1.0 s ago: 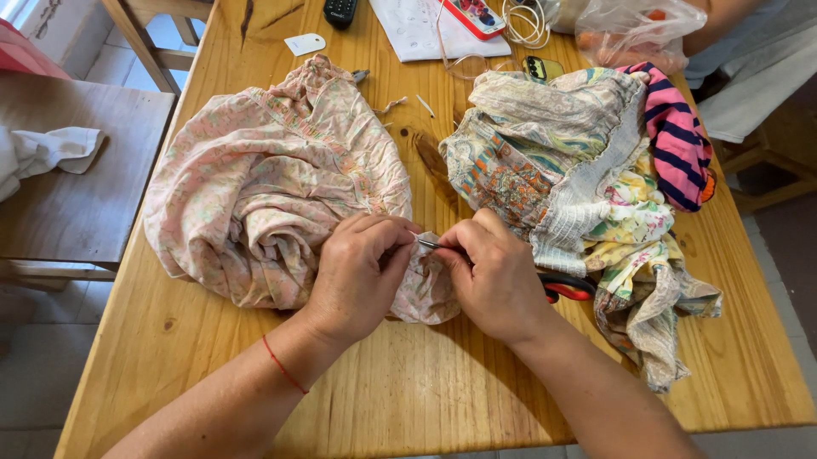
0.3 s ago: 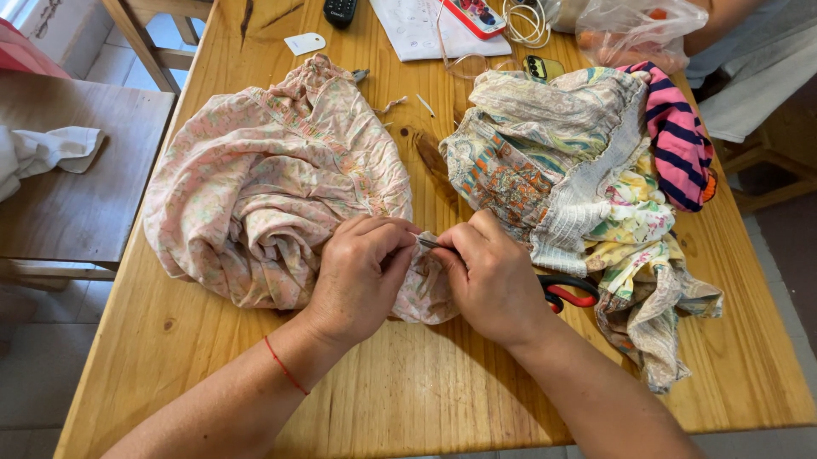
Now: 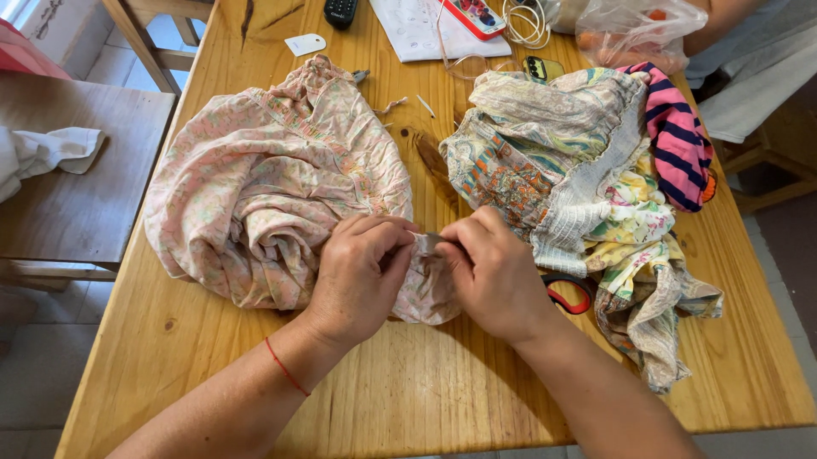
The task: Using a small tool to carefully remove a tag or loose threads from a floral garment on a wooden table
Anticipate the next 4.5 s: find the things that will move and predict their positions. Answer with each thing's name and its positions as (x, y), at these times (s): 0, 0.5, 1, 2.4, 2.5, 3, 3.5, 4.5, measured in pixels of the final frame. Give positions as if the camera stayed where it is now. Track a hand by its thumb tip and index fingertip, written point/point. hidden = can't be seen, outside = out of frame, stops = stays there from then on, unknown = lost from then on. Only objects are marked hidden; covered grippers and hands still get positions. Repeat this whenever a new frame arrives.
scissors with red and black handles: (551, 287) (549, 272) (543, 273) (553, 276) stops
right hand: (437, 241)/(444, 240) (451, 230)/(451, 235) (439, 247)/(439, 247) (438, 250)/(444, 252) (438, 250)/(444, 252) (437, 248)/(443, 249) (437, 246)/(438, 244) (434, 244)/(432, 224)

